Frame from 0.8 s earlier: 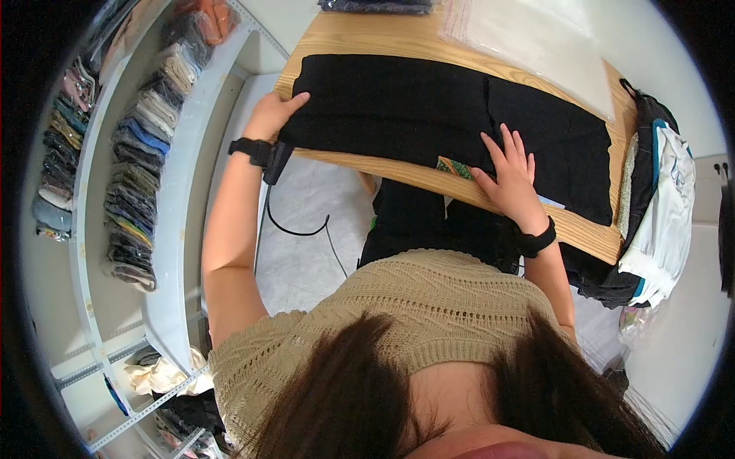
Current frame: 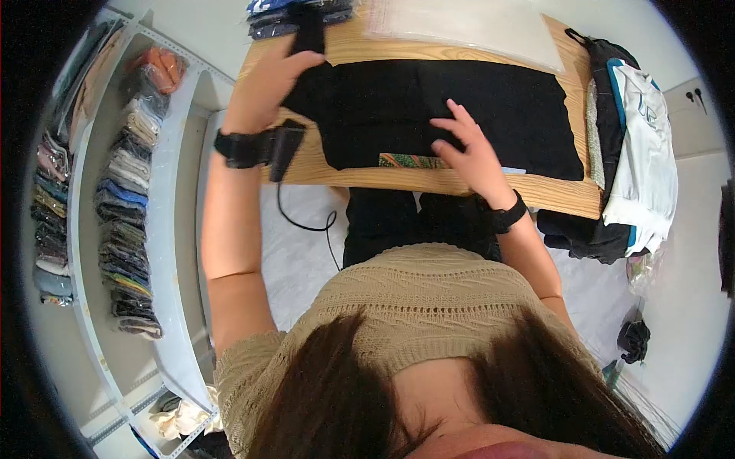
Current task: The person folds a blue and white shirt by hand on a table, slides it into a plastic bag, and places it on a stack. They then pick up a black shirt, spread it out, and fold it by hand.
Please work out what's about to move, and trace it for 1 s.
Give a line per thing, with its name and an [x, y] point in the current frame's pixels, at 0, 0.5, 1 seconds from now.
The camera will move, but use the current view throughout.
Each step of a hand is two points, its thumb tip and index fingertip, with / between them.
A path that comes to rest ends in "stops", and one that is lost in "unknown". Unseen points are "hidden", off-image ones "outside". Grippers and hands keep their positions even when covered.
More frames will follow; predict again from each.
black shirt: [436, 112] [461, 115] [466, 115]
left hand: [315, 56]/[321, 46] [356, 98]/[351, 88] [336, 117]/[328, 108]
right hand: [438, 149]/[438, 120] [453, 105]/[445, 108] [464, 106]/[458, 89]

